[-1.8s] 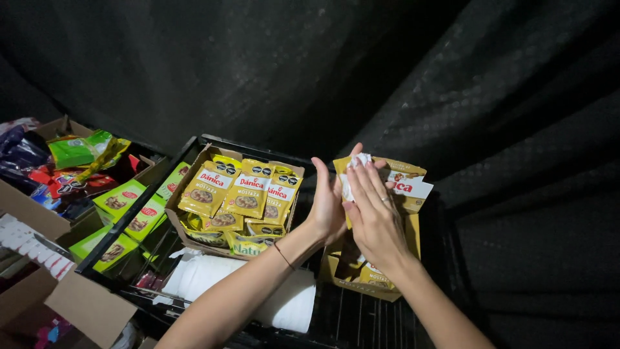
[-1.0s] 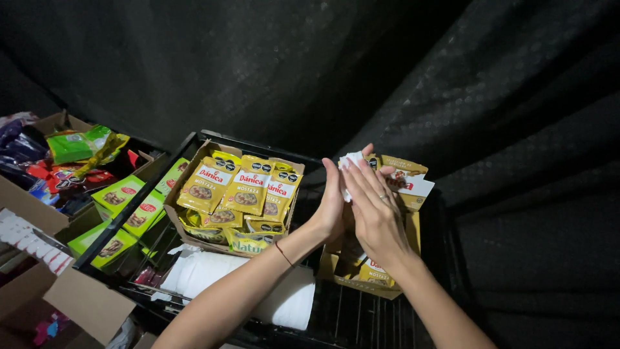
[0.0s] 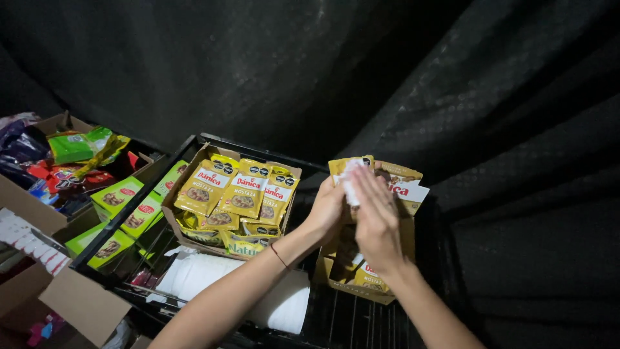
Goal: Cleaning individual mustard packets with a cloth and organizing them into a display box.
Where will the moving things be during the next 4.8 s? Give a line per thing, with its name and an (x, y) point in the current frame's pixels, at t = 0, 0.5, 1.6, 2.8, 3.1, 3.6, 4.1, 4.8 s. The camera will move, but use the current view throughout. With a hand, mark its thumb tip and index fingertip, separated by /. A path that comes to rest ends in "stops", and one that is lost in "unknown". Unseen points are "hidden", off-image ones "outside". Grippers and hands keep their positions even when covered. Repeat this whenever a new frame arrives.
yellow Dánica mustard packet: (351, 182) (347, 187) (347, 178) (337, 180) (336, 179) (341, 181) (336, 172) (330, 167)
white paper wipe: (351, 182) (355, 176) (354, 187) (352, 198) (356, 208) (355, 186) (333, 210) (340, 197)
left hand: (352, 173)/(369, 169) (338, 166)/(371, 166) (322, 157)/(354, 146) (308, 153)/(339, 138) (304, 153)/(335, 136) (311, 155)/(336, 137) (305, 149)/(330, 129) (295, 147)/(324, 129)
right hand: (365, 198)/(352, 172) (363, 197)/(355, 167) (368, 200)/(355, 175) (358, 212)/(346, 190) (359, 210)/(351, 200) (367, 201)/(357, 176) (340, 216)/(325, 203) (352, 210)/(334, 196)

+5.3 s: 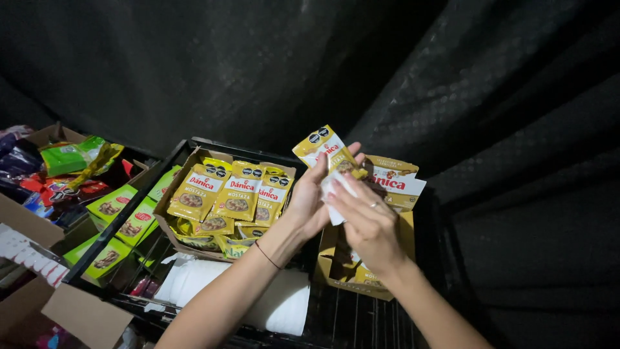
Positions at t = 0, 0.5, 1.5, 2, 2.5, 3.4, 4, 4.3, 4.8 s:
yellow Dánica mustard packet: (329, 159) (327, 161) (334, 167) (345, 167) (347, 173) (360, 181) (357, 185) (349, 195) (347, 187)
white paper wipe: (337, 197) (356, 187) (373, 180) (365, 179) (383, 186) (346, 187) (346, 188) (354, 180) (378, 176)
left hand: (320, 151)/(357, 147) (317, 149)/(353, 141) (326, 155)/(357, 147) (327, 165)/(359, 155) (341, 164)/(350, 163) (330, 164)/(364, 158) (332, 165)/(362, 155) (332, 165)/(361, 160) (320, 157)/(349, 151)
right hand: (349, 206)/(328, 194) (374, 197)/(355, 179) (387, 191)/(378, 169) (355, 198)/(366, 168) (368, 183)/(363, 176) (356, 199)/(347, 175) (357, 201)/(347, 173) (365, 196)/(357, 165) (388, 188)/(383, 160)

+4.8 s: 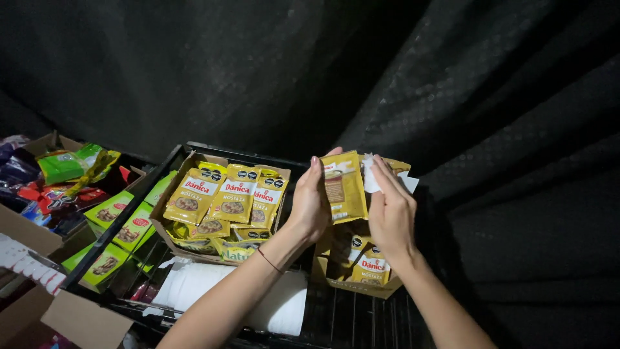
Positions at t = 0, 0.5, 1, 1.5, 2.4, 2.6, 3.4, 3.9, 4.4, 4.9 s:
yellow Dánica mustard packet: (342, 187) (346, 179) (342, 176) (344, 179) (337, 177) (332, 174) (337, 174) (333, 171) (323, 163) (321, 161)
white paper wipe: (371, 174) (381, 177) (342, 186) (345, 182) (355, 177) (348, 188) (339, 183) (334, 195) (331, 196) (348, 187)
left hand: (314, 157)/(343, 151) (336, 169)/(353, 162) (329, 172)/(352, 162) (322, 169)/(352, 164) (311, 163)/(347, 161) (307, 161)/(342, 159) (314, 158)/(338, 142) (307, 155)/(330, 136) (292, 151)/(318, 132) (293, 149)/(334, 144)
right hand: (382, 186)/(376, 159) (362, 187)/(366, 173) (356, 197)/(343, 170) (360, 196)/(349, 167) (370, 192)/(360, 163) (361, 198)/(349, 173) (354, 200)/(338, 172) (346, 210)/(323, 191) (344, 210)/(318, 195) (367, 203)/(337, 191)

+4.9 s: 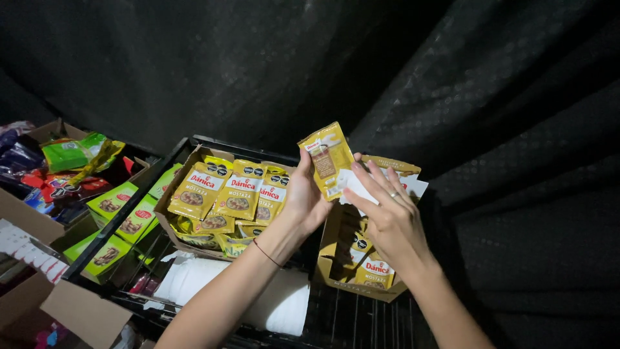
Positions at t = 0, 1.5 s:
yellow Dánica mustard packet: (329, 161) (355, 175)
white paper wipe: (356, 188) (378, 207)
left hand: (301, 147)/(342, 143) (330, 158)/(357, 152)
right hand: (374, 205)/(345, 192) (383, 193)/(376, 175)

